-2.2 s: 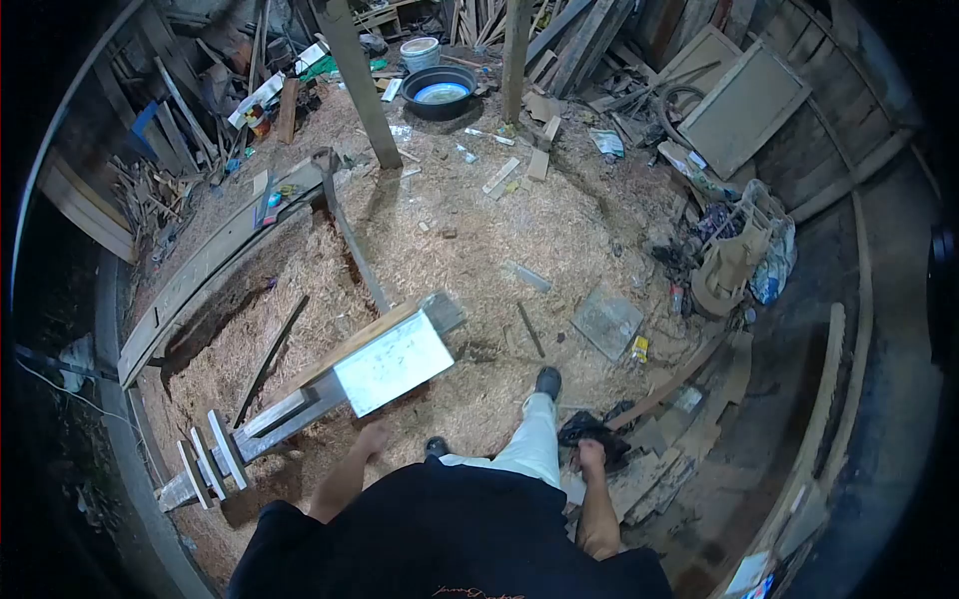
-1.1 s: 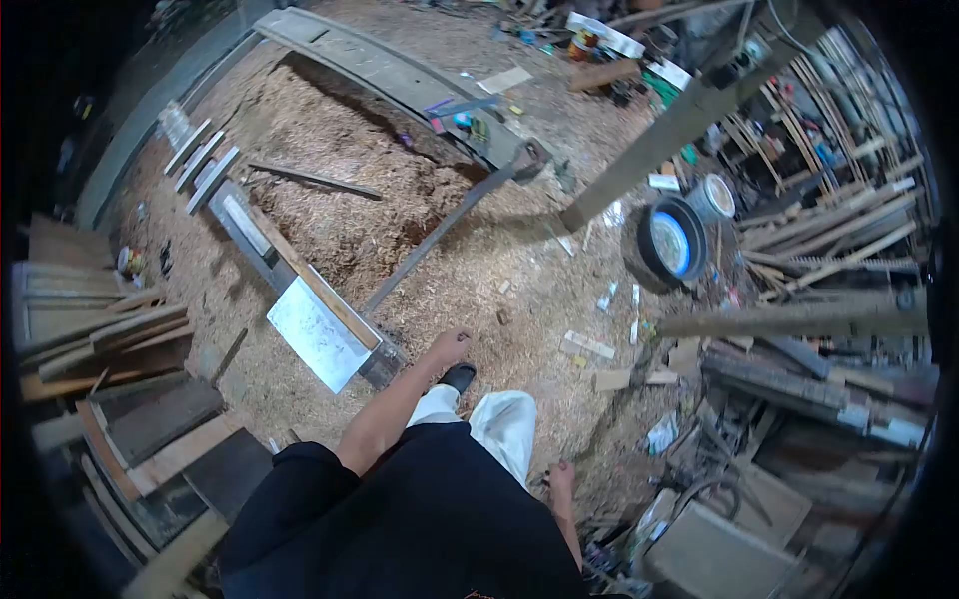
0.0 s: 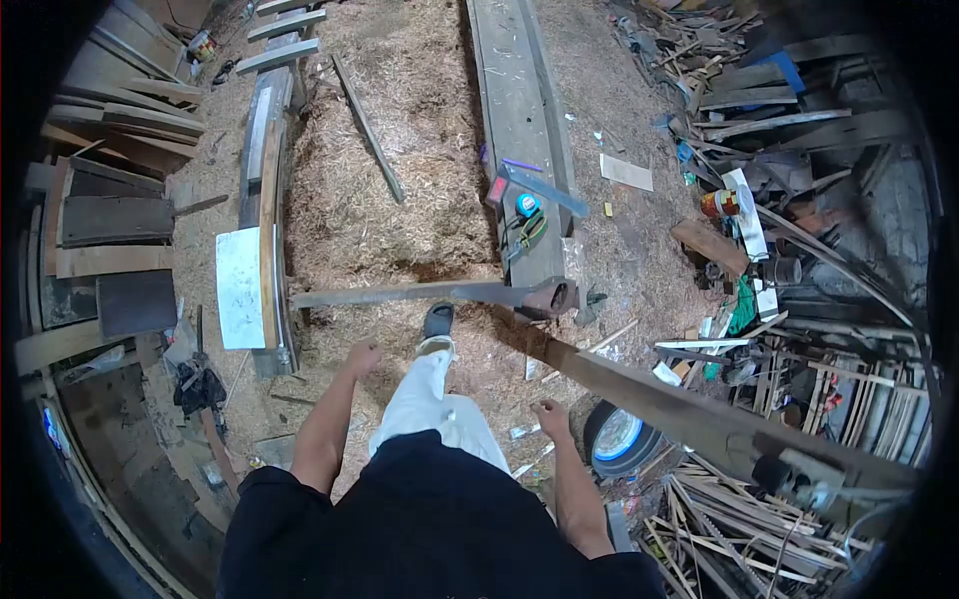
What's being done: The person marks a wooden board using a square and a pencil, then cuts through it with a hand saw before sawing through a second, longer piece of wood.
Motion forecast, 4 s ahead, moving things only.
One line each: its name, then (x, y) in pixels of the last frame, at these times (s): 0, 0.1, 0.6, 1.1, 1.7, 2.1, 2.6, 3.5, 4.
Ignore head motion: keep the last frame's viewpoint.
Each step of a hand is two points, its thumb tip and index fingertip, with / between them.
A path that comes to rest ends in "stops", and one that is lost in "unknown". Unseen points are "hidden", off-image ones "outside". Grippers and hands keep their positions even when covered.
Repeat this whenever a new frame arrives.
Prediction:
metal try square with red handle: (532, 186) (532, 186) (532, 186) (532, 186) (532, 186) (531, 181) (473, 172) (283, 530) (199, 480)
purple pencil: (521, 166) (521, 166) (521, 166) (523, 166) (530, 158) (561, 200) (523, 179) (289, 516) (212, 469)
left hand: (379, 351)/(377, 353) (395, 315)/(391, 317) (493, 171)/(494, 165) (514, 164)/(521, 158) (523, 158)/(526, 149) (511, 189)/(502, 172) (448, 191)/(429, 179) (296, 545)/(286, 542) (205, 499)/(201, 495)
right hand: (535, 407)/(541, 402) (547, 375)/(553, 369) (564, 184)/(566, 184) (538, 162)/(535, 162) (541, 158)/(540, 153) (571, 208)/(573, 192) (540, 191)/(540, 172) (295, 529)/(281, 521) (210, 477)/(200, 462)

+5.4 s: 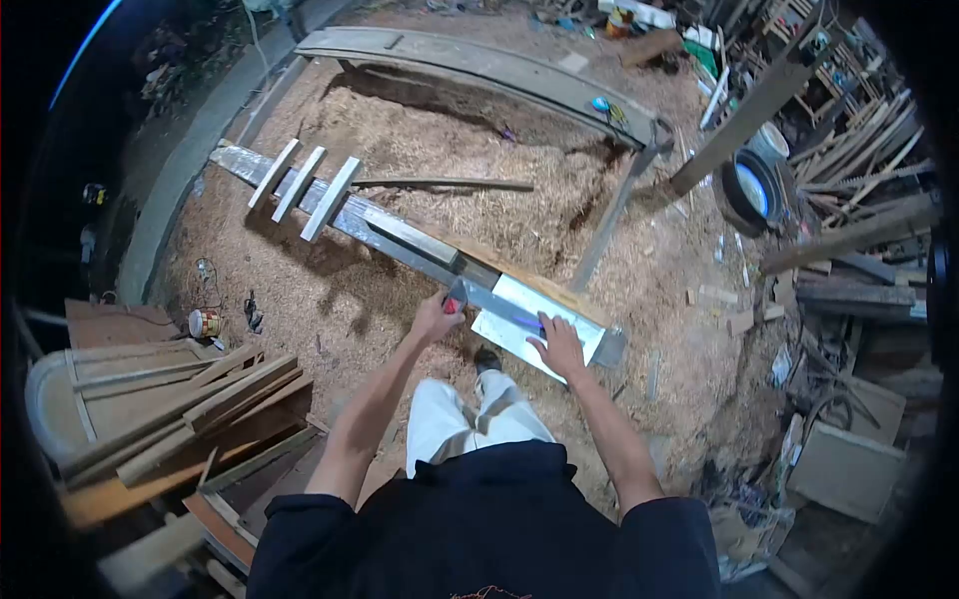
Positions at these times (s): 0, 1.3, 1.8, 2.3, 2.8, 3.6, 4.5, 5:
metal try square with red handle: (491, 302) (522, 253) (504, 250) (498, 261) (502, 265) (496, 272) stops
purple pencil: (529, 320) (546, 271) (493, 287) (492, 295) (493, 301) (487, 297) stops
left hand: (462, 321)/(451, 303) (491, 251)/(492, 240) (512, 223)/(516, 220) (517, 230)/(518, 228) (520, 235)/(521, 230) (498, 267)/(516, 240) stops
right hand: (531, 341)/(544, 316) (543, 283)/(555, 269) (495, 299)/(504, 293) (483, 301)/(483, 303) stops

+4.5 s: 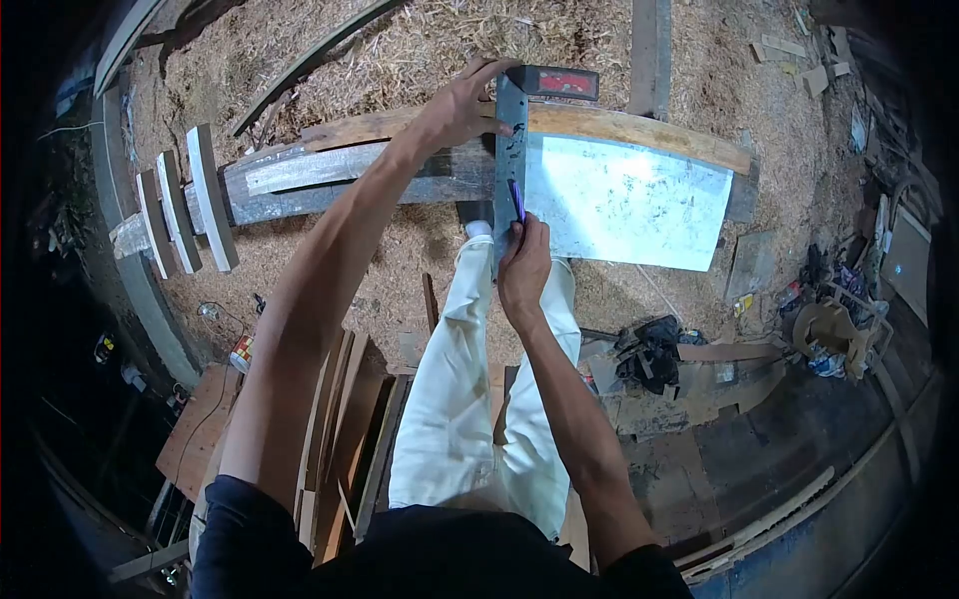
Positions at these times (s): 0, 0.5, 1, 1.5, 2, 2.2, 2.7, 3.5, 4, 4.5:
metal try square with red handle: (511, 147) (510, 146) (511, 148) (511, 147) (514, 148) (514, 144) (510, 159) (507, 166) stops
purple pencil: (517, 204) (519, 203) (519, 203) (518, 203) (517, 200) (518, 199) (535, 208) (564, 128) (544, 134) (538, 142)
left hand: (512, 135)/(519, 67) (512, 135)/(516, 65) (511, 138)/(517, 66) (514, 136)/(519, 65) (513, 133)/(533, 65) (510, 152)/(535, 71) (506, 165)/(529, 72) (503, 152)/(527, 72) stops
right hand: (520, 225)/(523, 218) (521, 226)/(525, 218) (520, 226)/(524, 218) (521, 226)/(525, 218) (523, 228)/(525, 218) (524, 230)/(526, 219) (545, 225)/(551, 214) (553, 114)/(555, 115) (532, 128)/(539, 129) (529, 139)/(537, 139)

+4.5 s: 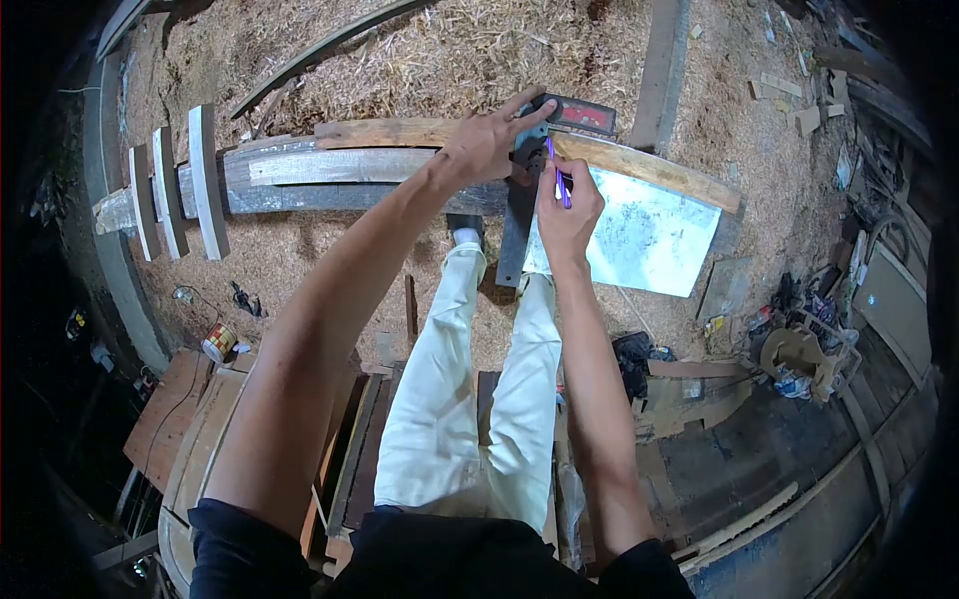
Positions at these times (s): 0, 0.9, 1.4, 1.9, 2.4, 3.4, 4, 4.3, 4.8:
metal try square with red handle: (523, 192) (523, 192) (523, 187) (529, 180) (535, 160) (445, 366) (334, 394) (242, 357) (163, 339)
purple pencil: (559, 174) (557, 168) (547, 223) (601, 193) (538, 217) (480, 456) (310, 457) (203, 392) (132, 353)
left hand: (517, 173)/(554, 106) (515, 170)/(556, 106) (521, 179)/(556, 105) (526, 184)/(548, 98) (548, 127)/(574, 85) (404, 452)/(377, 417) (332, 471)/(300, 456) (238, 422)/(220, 410) (154, 386)/(144, 377)
right hand: (551, 169)/(558, 170) (551, 162)/(558, 159) (542, 216)/(547, 212) (589, 184)/(593, 186) (529, 237)/(544, 221) (470, 474)/(475, 440) (318, 461)/(291, 448) (209, 398)/(196, 387) (137, 360)/(131, 350)

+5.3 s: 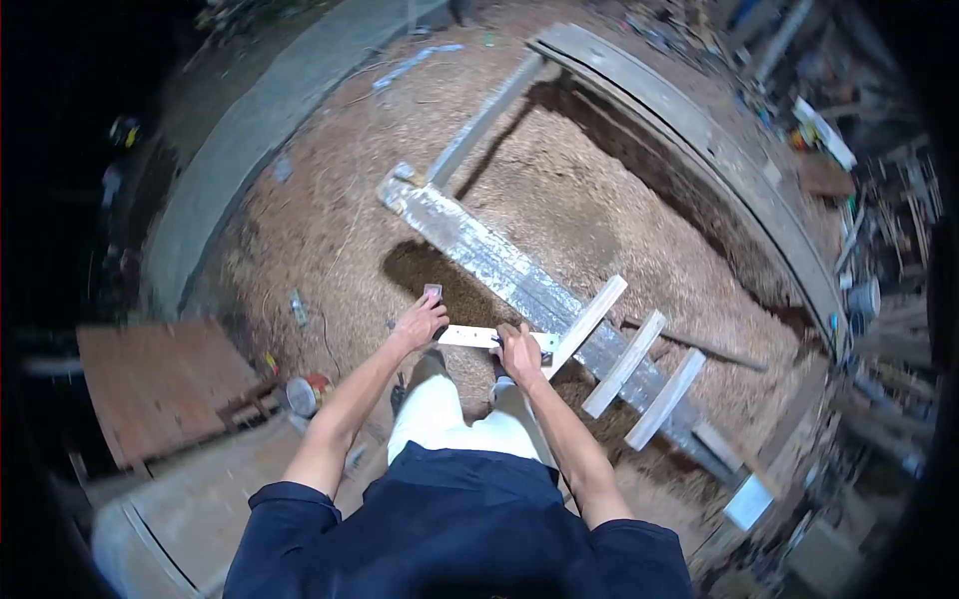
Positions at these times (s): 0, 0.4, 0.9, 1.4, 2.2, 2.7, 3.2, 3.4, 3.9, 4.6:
metal try square with red handle: (475, 337) (471, 256) (466, 244) (472, 245) (489, 258) stops
purple pencil: (499, 340) (485, 257) (465, 237) (463, 225) hidden hidden hidden hidden hidden hidden
left hand: (437, 342)/(444, 322) (438, 243)/(451, 228) (456, 237)/(465, 226) (454, 229)/(459, 220) (416, 300)/(412, 304) (602, 499)/(600, 494) (667, 536)/(665, 534) (691, 546)/(689, 542) (734, 549)/(731, 547) (788, 527)/(784, 526)
right hand: (499, 347)/(503, 334) (481, 261)/(493, 247) (470, 244)/(472, 236) (470, 240)/(473, 229) (475, 424)/(479, 421) (490, 592)/(485, 588) outside outside outside (776, 565)/(774, 564)

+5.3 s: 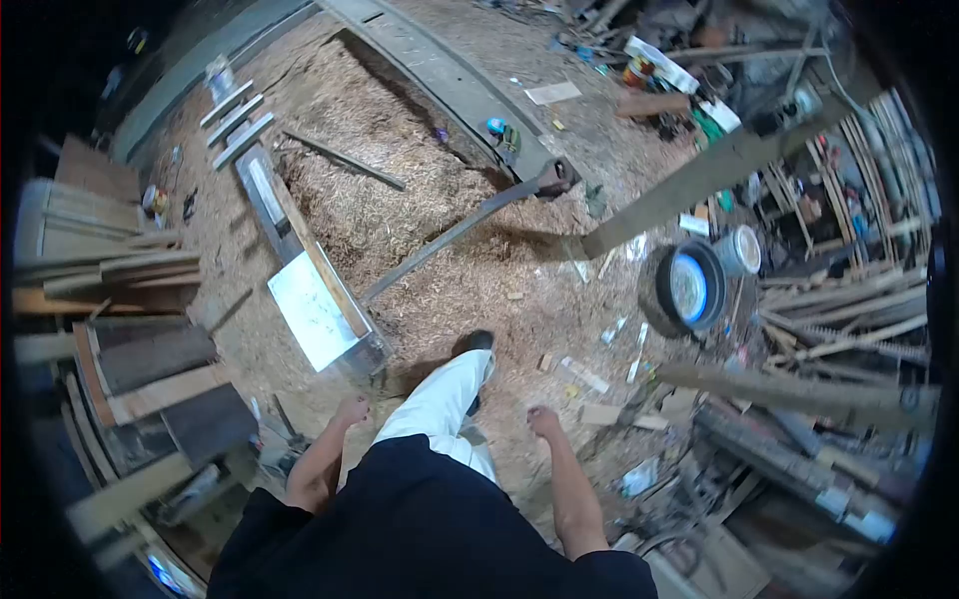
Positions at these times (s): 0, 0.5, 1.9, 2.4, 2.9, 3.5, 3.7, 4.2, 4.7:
hand saw with brown handle: (491, 207) (491, 207) (509, 350) (414, 471) (322, 489) (249, 383) (246, 356) (244, 302) (283, 275)
left hand: (367, 402)/(369, 406) (471, 247)/(467, 248) (486, 381)/(480, 370) (411, 534)/(402, 525) (302, 533)/(300, 525) (202, 398)/(205, 389) (190, 350)/(195, 343) (201, 272)/(208, 269) (261, 214)/(274, 201)
right hand: (528, 414)/(530, 408) (589, 237)/(593, 215) (549, 322)/(523, 315) (422, 478)/(398, 476) (306, 488)/(299, 480) (219, 404)/(222, 396) (213, 383)/(218, 380) (196, 331)/(207, 330) (222, 266)/(230, 269)

